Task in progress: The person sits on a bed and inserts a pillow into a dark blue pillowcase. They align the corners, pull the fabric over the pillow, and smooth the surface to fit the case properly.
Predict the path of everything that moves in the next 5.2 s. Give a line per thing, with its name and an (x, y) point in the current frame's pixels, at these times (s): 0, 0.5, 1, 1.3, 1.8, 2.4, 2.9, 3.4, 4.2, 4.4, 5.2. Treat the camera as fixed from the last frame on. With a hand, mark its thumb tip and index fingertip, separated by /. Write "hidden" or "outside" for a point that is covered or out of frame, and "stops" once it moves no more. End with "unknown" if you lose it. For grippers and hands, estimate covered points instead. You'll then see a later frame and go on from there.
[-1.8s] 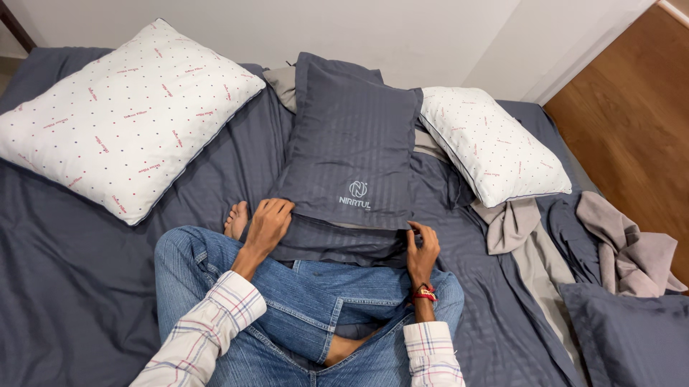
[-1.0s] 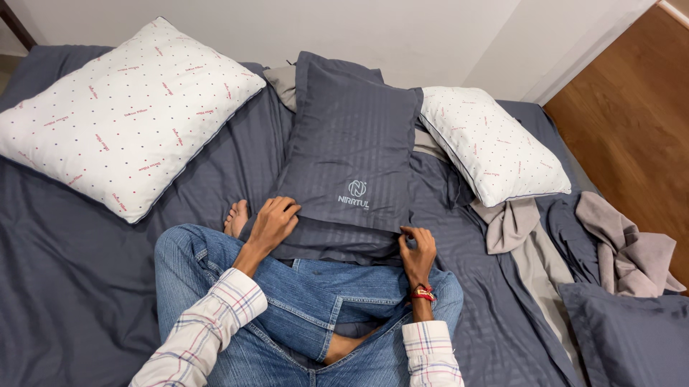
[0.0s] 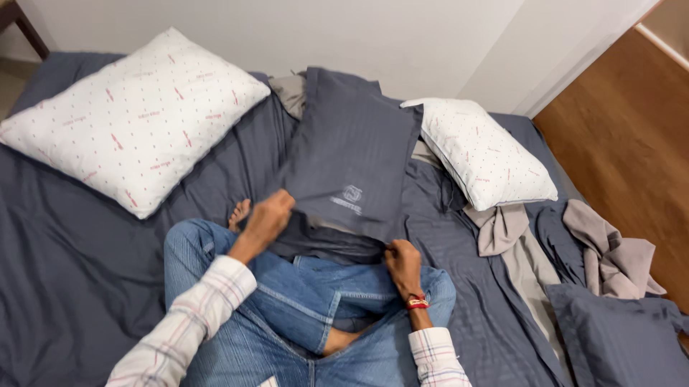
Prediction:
pillow in dark blue logo pillowcase: (352, 161) (344, 169) (342, 160) (344, 152) (345, 155) (337, 237) (344, 249) (344, 248) (344, 247) (344, 245) (345, 240)
left hand: (288, 212)/(287, 209) (271, 223)/(280, 214) (329, 169)/(326, 146) (340, 190)/(337, 159) (313, 181)/(293, 158) (301, 246)/(277, 225) (359, 165)/(355, 149) (355, 185)/(354, 167) (348, 186)/(327, 162) (350, 187)/(328, 162) (343, 212)/(326, 178)
right hand: (389, 250)/(391, 246) (389, 260)/(389, 255) (365, 187)/(381, 165) (342, 191)/(365, 167) (348, 195)/(375, 176) (404, 264)/(408, 252) (365, 173)/(375, 157) (356, 190)/(371, 173) (361, 186)/(385, 176) (361, 186)/(384, 177) (359, 206)/(389, 189)

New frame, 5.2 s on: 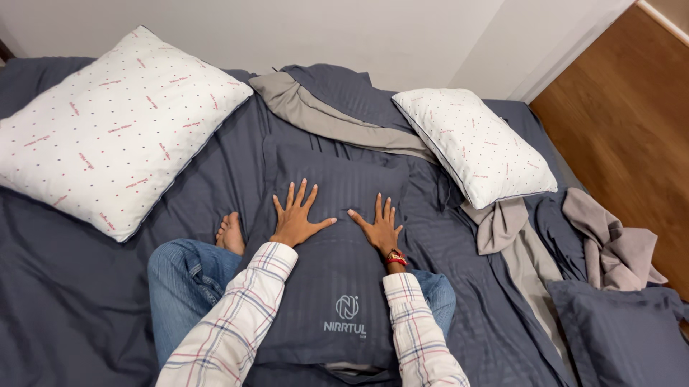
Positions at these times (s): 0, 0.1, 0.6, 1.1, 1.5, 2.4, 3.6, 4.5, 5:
pillow in dark blue logo pillowcase: (337, 253) (337, 255) (333, 258) (333, 262) (333, 260) (332, 263) (344, 164) (338, 159) (341, 165)
left hand: (334, 224)/(314, 187) (331, 220)/(317, 190) (344, 249)/(348, 222) (335, 275)/(319, 232) (336, 271)/(319, 230) (309, 300)/(288, 258) (307, 195)/(280, 160) (335, 193)/(324, 161) (330, 209)/(319, 176)
right hand: (350, 216)/(381, 195) (352, 216)/(381, 198) (344, 241)/(362, 215) (350, 259)/(375, 232) (351, 256)/(375, 230) (362, 280)/(384, 252) (378, 203)/(411, 179) (341, 188)/(364, 164) (357, 216)/(375, 191)

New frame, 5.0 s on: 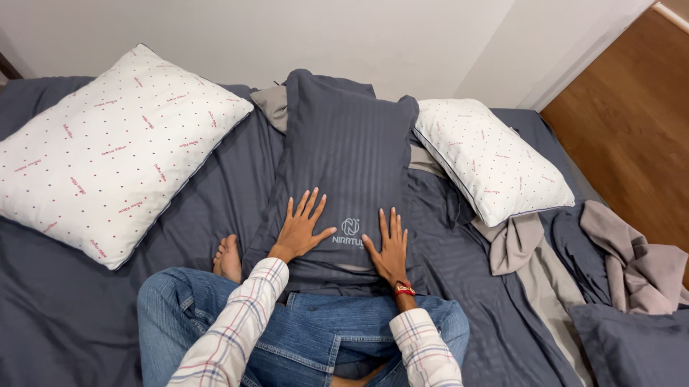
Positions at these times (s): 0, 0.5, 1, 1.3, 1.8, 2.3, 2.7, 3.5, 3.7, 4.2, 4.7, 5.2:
left hand: (335, 229)/(323, 194) (335, 224)/(324, 190) (303, 256)/(311, 230) (311, 248)/(314, 238) (307, 250)/(306, 240) (303, 241)/(301, 238) (300, 239)/(303, 230) (298, 240)/(303, 229) (286, 238)/(286, 227) (277, 249)/(283, 230) (266, 246)/(265, 236) (267, 245)/(272, 229)
right hand: (363, 237)/(382, 210) (363, 231)/(381, 206) (382, 267)/(386, 224) (382, 261)/(383, 224) (394, 253)/(384, 249) (386, 263)/(384, 255) (389, 253)/(393, 244) (399, 254)/(402, 246) (401, 256)/(403, 250) (398, 262)/(400, 251) (394, 269)/(409, 249) (412, 251)/(403, 246)

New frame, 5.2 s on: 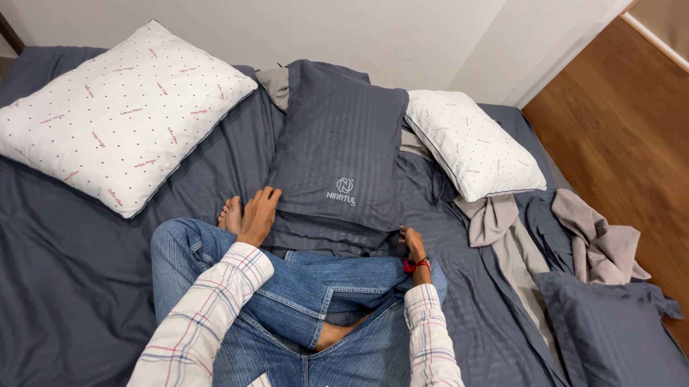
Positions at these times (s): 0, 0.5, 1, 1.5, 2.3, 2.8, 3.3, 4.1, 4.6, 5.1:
pillow in dark blue logo pillowcase: (339, 157) (341, 158) (339, 158) (339, 159) (341, 157) (341, 157) (342, 167) (331, 264) stops
left hand: (272, 207)/(278, 192) (261, 207)/(265, 201) (273, 215)/(282, 190) (319, 191)/(319, 167) (316, 198)/(308, 165) (311, 200)/(293, 167) (299, 181)/(276, 163) (355, 175)/(355, 156) (351, 193)/(350, 177) (340, 197)/(318, 170)
right hand: (403, 222)/(395, 218) (405, 228)/(411, 228) (402, 235)/(409, 234) (384, 201)/(400, 184) (366, 208)/(386, 189) (364, 207)/(389, 195) (385, 212)/(405, 209) (352, 180)/(369, 161) (348, 198)/(363, 183) (352, 206)/(372, 188)

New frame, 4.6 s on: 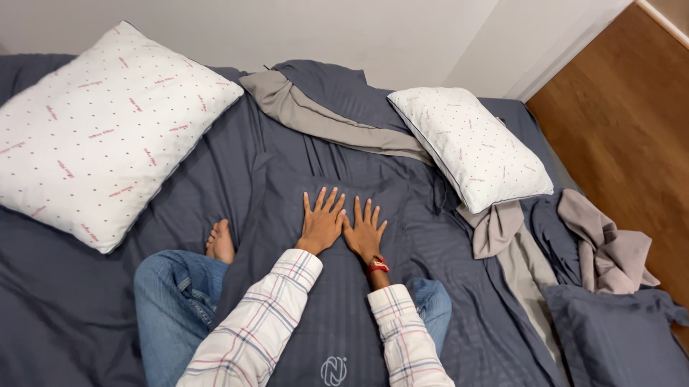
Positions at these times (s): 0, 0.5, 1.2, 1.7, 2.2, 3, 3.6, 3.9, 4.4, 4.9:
pillow in dark blue logo pillowcase: (329, 292) (330, 290) (326, 294) (326, 295) (326, 307) (343, 220) (344, 223) (343, 226) (342, 227) (335, 231)
left hand: (345, 212)/(343, 194) (333, 218)/(309, 189) (335, 264)/(335, 235) (332, 276)/(317, 237) (307, 266)/(286, 230) (342, 224)/(335, 194) (340, 233)/(332, 201) (334, 246)/(326, 213) (328, 263)/(322, 233) (304, 308)/(316, 291)
right hand: (342, 216)/(358, 198) (347, 226)/(367, 205) (340, 259)/(353, 231) (348, 272)/(368, 246) (356, 286)/(383, 249) (346, 221)/(371, 196) (345, 231)/(368, 204) (346, 249)/(367, 221) (349, 247)/(370, 220) (363, 330)/(350, 300)

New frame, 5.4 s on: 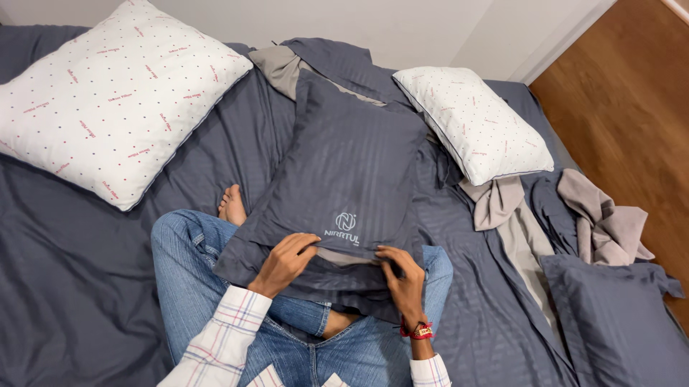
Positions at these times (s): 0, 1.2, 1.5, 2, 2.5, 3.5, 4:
pillow in dark blue logo pillowcase: (344, 191) (345, 194) (344, 194) (346, 195) (347, 193) (359, 129) (341, 168)
left hand: (309, 252)/(313, 246) (288, 241)/(290, 234) (282, 247)/(287, 238) (278, 245)/(279, 239) (309, 225)/(313, 208) (390, 203)/(364, 158) (343, 160)/(331, 121)
right hand: (383, 263)/(381, 253) (394, 267)/(395, 263) (398, 274)/(397, 266) (405, 279)/(408, 271) (394, 245)/(390, 234) (430, 127)/(437, 85) (366, 165)/(394, 143)

